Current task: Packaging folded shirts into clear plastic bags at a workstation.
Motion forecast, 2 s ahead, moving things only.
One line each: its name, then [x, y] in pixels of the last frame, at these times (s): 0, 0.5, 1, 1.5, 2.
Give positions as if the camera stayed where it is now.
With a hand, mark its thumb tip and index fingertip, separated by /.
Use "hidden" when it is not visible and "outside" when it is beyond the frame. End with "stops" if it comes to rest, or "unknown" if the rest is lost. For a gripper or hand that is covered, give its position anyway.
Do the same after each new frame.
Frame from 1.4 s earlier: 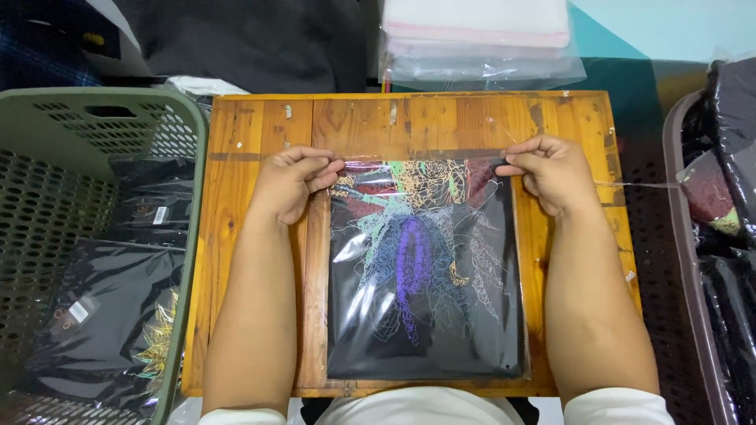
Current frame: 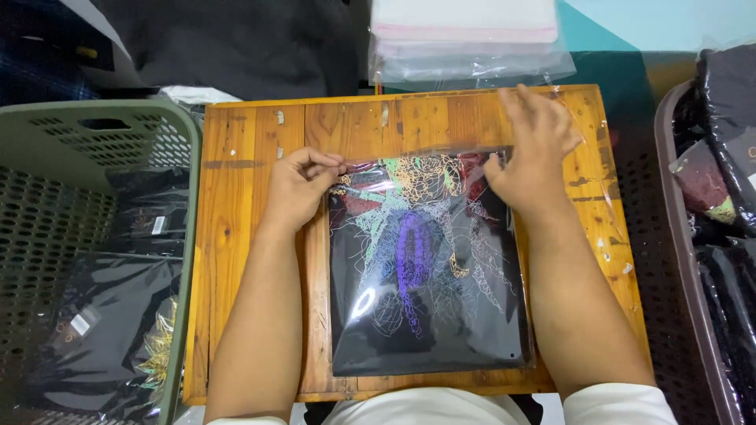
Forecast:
left hand: [338, 171]/[337, 163] [338, 174]/[339, 166] [338, 175]/[337, 163] [381, 151]/[388, 155] [386, 160]/[388, 164]
right hand: [495, 158]/[497, 96] [435, 168]/[429, 143] [436, 160]/[423, 144] [433, 162]/[434, 154] [440, 160]/[447, 151]

